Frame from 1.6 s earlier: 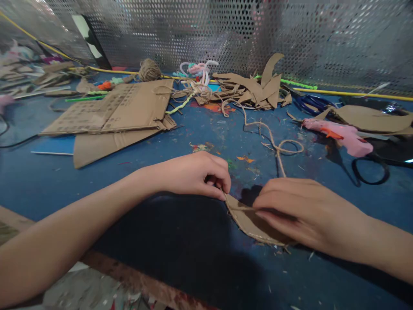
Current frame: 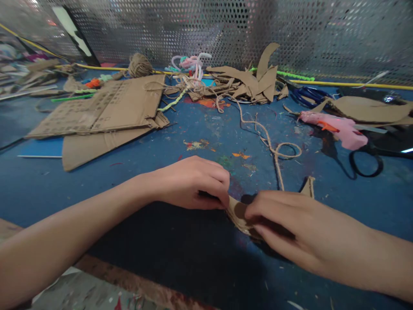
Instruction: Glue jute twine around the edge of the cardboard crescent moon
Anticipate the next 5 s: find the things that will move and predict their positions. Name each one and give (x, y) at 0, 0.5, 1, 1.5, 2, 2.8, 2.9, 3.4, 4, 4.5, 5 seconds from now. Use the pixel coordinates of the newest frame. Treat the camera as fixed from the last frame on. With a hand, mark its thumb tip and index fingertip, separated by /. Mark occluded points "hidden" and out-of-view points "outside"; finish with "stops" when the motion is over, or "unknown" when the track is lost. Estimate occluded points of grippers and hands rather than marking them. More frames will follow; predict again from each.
cardboard crescent moon: (248, 220) (263, 221) (262, 220) (257, 221) (257, 221) (262, 214) (261, 211) (262, 210) (261, 210) (257, 200) (259, 190)
jute twine strand: (276, 158) (284, 165) (285, 165) (286, 166) (286, 165) (290, 164) (290, 163) (290, 164) (289, 165) (282, 150) (274, 139)
left hand: (225, 204)/(227, 212) (226, 203)/(227, 211) (225, 201)/(227, 209) (245, 228)/(246, 228) (248, 227)/(236, 229) (250, 219)/(242, 220) (248, 214)/(243, 216) (256, 222)/(255, 221) (257, 224)/(251, 226) (234, 206)/(240, 201) (230, 194)/(231, 194)
right hand: (260, 225)/(251, 235) (285, 231)/(274, 244) (277, 240)/(273, 243) (275, 236)/(267, 242) (275, 237)/(264, 243) (285, 235)/(273, 235) (284, 231)/(271, 233) (278, 229)/(265, 231) (271, 229)/(263, 234) (278, 209)/(268, 213) (280, 197)/(270, 200)

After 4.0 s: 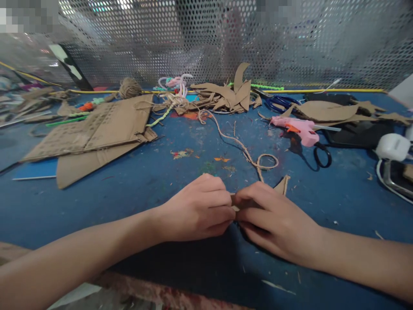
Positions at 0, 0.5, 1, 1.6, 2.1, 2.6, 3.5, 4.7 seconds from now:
pink hot glue gun: (297, 129) (297, 129) (297, 129) (297, 129) (297, 127) (332, 98) (374, 100) (285, 163)
cardboard crescent moon: (236, 206) (233, 198) (235, 189) (241, 182) (242, 180) (242, 180) (245, 186) (240, 180)
jute twine strand: (256, 164) (250, 153) (244, 144) (243, 137) (243, 137) (243, 137) (246, 141) (234, 147)
left hand: (233, 218)/(229, 221) (214, 206)/(219, 200) (209, 195)/(211, 195) (209, 191)/(209, 192) (207, 190)/(206, 192) (209, 176)/(204, 183) (261, 174)/(253, 177) (220, 205)/(232, 180)
right hand: (244, 221)/(238, 227) (249, 203)/(243, 208) (252, 193)/(245, 196) (288, 153)/(286, 148) (295, 133)/(301, 143) (313, 118)/(331, 125) (383, 101)/(353, 123) (289, 191)/(258, 175)

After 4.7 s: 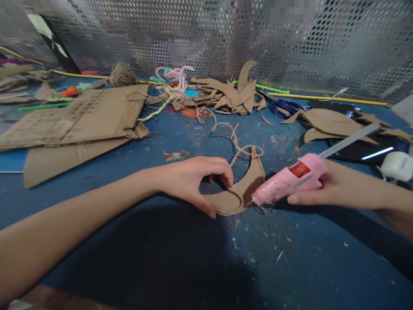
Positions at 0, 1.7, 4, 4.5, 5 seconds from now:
pink hot glue gun: (294, 179) hidden hidden (334, 163) (342, 179)
cardboard crescent moon: (241, 193) (244, 194) (247, 193) stops
jute twine strand: (236, 155) (243, 158) (244, 157) (248, 156) (248, 156)
left hand: (216, 220)/(231, 192) (216, 211)/(229, 192) (215, 209)/(229, 193) stops

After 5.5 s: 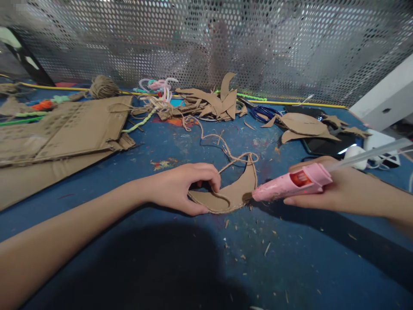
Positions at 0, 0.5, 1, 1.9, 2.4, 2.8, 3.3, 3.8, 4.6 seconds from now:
pink hot glue gun: (295, 183) (300, 185) (292, 186) (271, 138) (265, 126) (263, 130) stops
cardboard crescent moon: (236, 193) (236, 193) (235, 194) (236, 194) (236, 194) (234, 195) (225, 206) (232, 198) (233, 196)
jute twine strand: (231, 160) (232, 160) (231, 160) (232, 160) (232, 157) (230, 158) (229, 147) (246, 165) (248, 162)
left hand: (205, 210)/(217, 197) (205, 209)/(217, 197) (205, 210)/(216, 197) (204, 211)/(217, 197) (205, 210)/(219, 193) (207, 211)/(227, 179) (203, 213)/(209, 196) (207, 200)/(212, 200) (218, 206)/(220, 208)
right hand: (288, 202)/(299, 202) (290, 200)/(307, 203) (281, 198)/(274, 204) unknown

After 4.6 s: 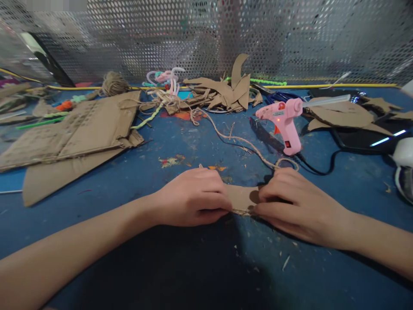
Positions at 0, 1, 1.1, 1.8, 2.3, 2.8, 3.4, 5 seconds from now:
cardboard crescent moon: (245, 199) (245, 200) (244, 200) (233, 199) (232, 201) (236, 200) (244, 200) hidden
jute twine strand: (263, 159) (264, 160) (264, 160) (263, 160) (260, 160) (262, 160) (264, 159) (256, 115)
left hand: (227, 210)/(230, 211) (225, 209)/(228, 212) (227, 212)/(232, 213) (221, 175)/(219, 179) (221, 176)/(222, 179) (221, 175)/(221, 180) (222, 175)/(221, 179) (242, 128)/(241, 117)
right hand: (265, 210)/(254, 212) (262, 213)/(254, 213) (260, 214)/(253, 212) (244, 211)/(241, 216) (243, 211)/(237, 216) (249, 211)/(244, 215) (258, 210)/(255, 215) outside

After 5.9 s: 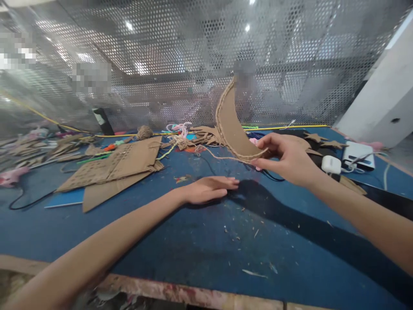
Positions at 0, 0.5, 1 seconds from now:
cardboard crescent moon: (231, 129) (243, 131) (246, 130)
jute twine strand: (218, 157) (226, 152) (228, 155)
left hand: (227, 191)/(236, 189) (218, 157)/(219, 151) (226, 155)/(228, 149)
right hand: (250, 163)/(258, 151) (258, 160)/(266, 151) (261, 159)/(269, 151)

